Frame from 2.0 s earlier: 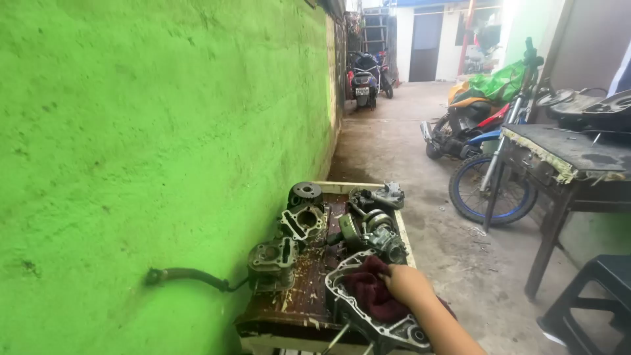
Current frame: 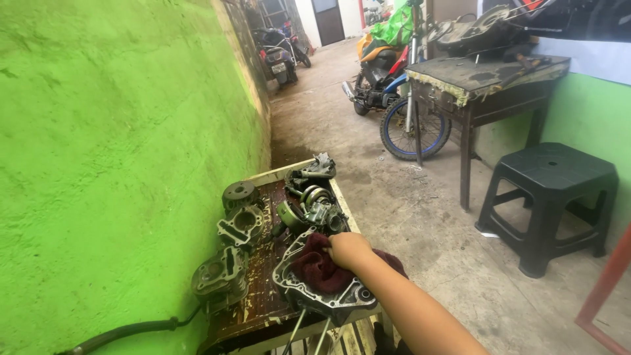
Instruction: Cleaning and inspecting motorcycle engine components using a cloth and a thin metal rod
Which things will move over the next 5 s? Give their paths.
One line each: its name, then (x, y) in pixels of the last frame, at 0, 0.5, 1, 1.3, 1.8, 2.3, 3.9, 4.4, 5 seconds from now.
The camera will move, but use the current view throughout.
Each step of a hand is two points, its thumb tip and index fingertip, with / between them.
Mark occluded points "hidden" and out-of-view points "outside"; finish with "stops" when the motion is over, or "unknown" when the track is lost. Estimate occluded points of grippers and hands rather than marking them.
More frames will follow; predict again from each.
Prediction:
maroon cloth: (320, 268) (318, 267) (325, 263) (330, 267) (370, 204) (364, 268) (331, 224) (312, 275) (324, 241)
silver crankcase half with long studs: (323, 278) (323, 278) (323, 278) (329, 278) (336, 274) (322, 268) (301, 273) (297, 273) (292, 272)
right hand: (331, 250)/(335, 246) (329, 248)/(333, 245) (333, 247)/(341, 246) (330, 246)/(343, 247) (405, 169)/(386, 175) (365, 307)/(353, 290) (332, 256)/(314, 213) (311, 259)/(311, 254) (265, 269)/(252, 266)

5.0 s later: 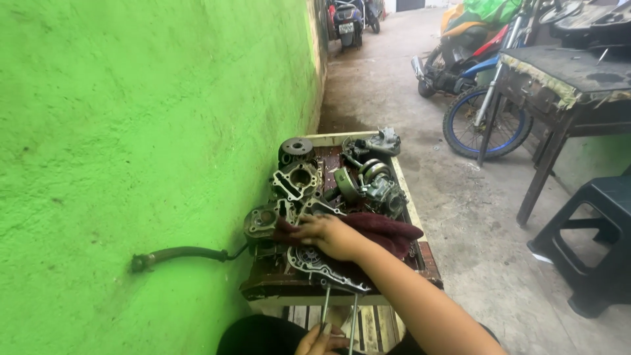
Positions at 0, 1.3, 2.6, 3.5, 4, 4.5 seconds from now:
maroon cloth: (370, 232) (371, 234) (423, 245) (369, 252) (394, 263) (398, 261)
silver crankcase half with long studs: (330, 254) (341, 262) (337, 265) (334, 264) (327, 265) (333, 266)
left hand: (327, 330)/(336, 325) (327, 344)/(339, 344) (332, 352)/(339, 340) (338, 351)/(346, 340) (340, 350)/(353, 348) (341, 353)/(352, 351)
right hand: (307, 246)/(294, 240) (370, 244)/(377, 237) (436, 241)/(436, 223) (376, 261)/(360, 249) (326, 278)/(315, 259) (361, 290)/(337, 282)

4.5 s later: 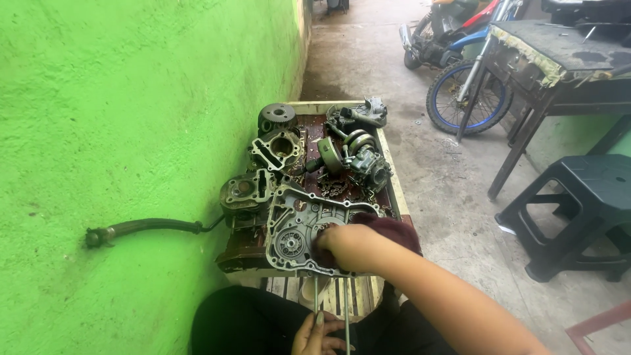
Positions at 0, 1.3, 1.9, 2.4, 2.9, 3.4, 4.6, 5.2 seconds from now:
maroon cloth: (383, 234) (253, 216) stops
silver crankcase half with long studs: (317, 235) (337, 223) (338, 226) (336, 240) (340, 260) (342, 272) (337, 242) (342, 259)
long thin black rod: hidden hidden hidden (398, 163) (375, 182) (412, 199) (464, 232) (448, 259)
left hand: (319, 319)/(331, 317) (329, 304)/(337, 298) (330, 308)/(339, 303) (335, 322)/(349, 313) (341, 334)/(358, 329) (340, 319)/(348, 354) (330, 294)/(342, 328) (326, 322)/(370, 322)
right hand: (345, 261)/(321, 251) (338, 154)/(336, 150) (371, 213)/(368, 212) (414, 186)/(414, 182) (394, 220)/(391, 211) (439, 240)/(431, 223) (486, 254)/(485, 243) (462, 267)/(455, 260)

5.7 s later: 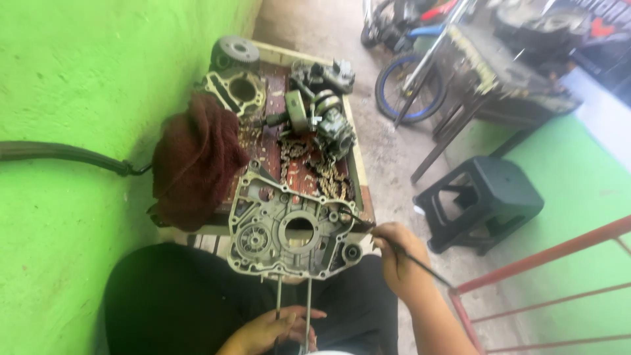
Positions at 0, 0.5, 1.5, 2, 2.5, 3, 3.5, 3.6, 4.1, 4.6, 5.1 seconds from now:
long thin black rod: (399, 249) (376, 264) (396, 207) (406, 210) (410, 240) (418, 235) (418, 239) (415, 245) (405, 221) (415, 281) (411, 294)
left hand: (300, 325)/(322, 315) (297, 322)/(317, 316) stops
right hand: (375, 241)/(375, 234) (343, 244)/(341, 241) (357, 212)/(344, 214) (367, 211)/(355, 211) (398, 237)/(387, 239) (384, 234)/(375, 239) (383, 238)/(375, 242) (373, 243)/(372, 245) (343, 241)/(352, 245) (343, 244)/(347, 247) (353, 249)/(354, 247)

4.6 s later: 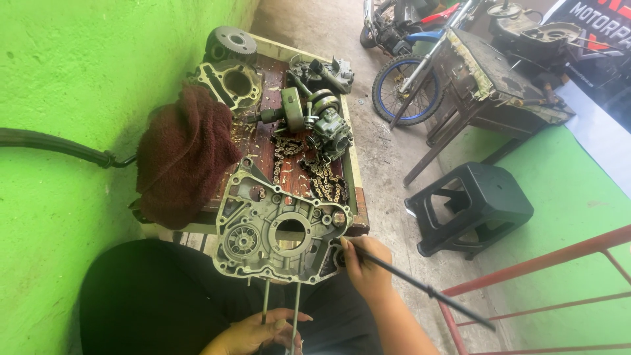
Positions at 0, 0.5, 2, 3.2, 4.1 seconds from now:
long thin black rod: (414, 282) (409, 296) (397, 292) (433, 238) (435, 229)
right hand: (342, 243)/(346, 245) (352, 248)/(353, 246) (356, 242)/(353, 232) (368, 234)/(360, 237) (366, 210)/(364, 204)

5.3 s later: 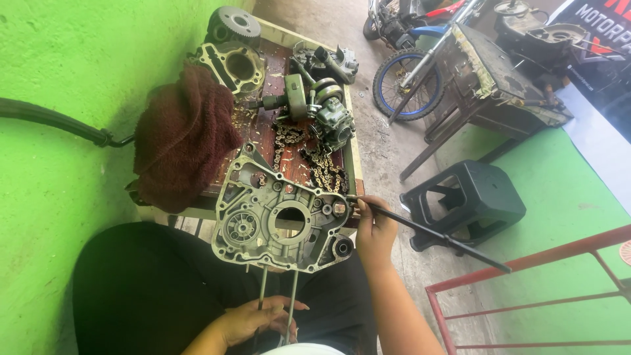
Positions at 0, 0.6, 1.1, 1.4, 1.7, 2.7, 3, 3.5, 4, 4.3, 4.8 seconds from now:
silver crankcase half with long studs: (282, 217) (283, 216) (285, 221) (285, 217) (285, 216) (281, 211) (278, 201) (277, 215) stops
long thin black rod: (429, 232) (414, 230) (415, 204) (431, 206) (434, 203) (437, 210) (441, 207) (415, 187) (424, 180) (416, 178) (428, 206)
left hand: (282, 307)/(304, 309) (284, 309)/(305, 308) (284, 315)/(305, 311) (284, 307)/(303, 308) (283, 305)/(303, 308) (277, 281)/(298, 310) (268, 271)/(294, 302) (271, 280)/(294, 306) (253, 269)/(297, 298) stops
right hand: (361, 205)/(361, 200) (363, 207)/(364, 200) (373, 198)/(364, 196) (375, 204)/(369, 202) (370, 208)/(367, 204) (371, 206)/(370, 202) (377, 201)/(375, 198) (368, 202)/(367, 198) (358, 203)/(359, 204) (357, 209)/(358, 208) (354, 213)/(358, 211)

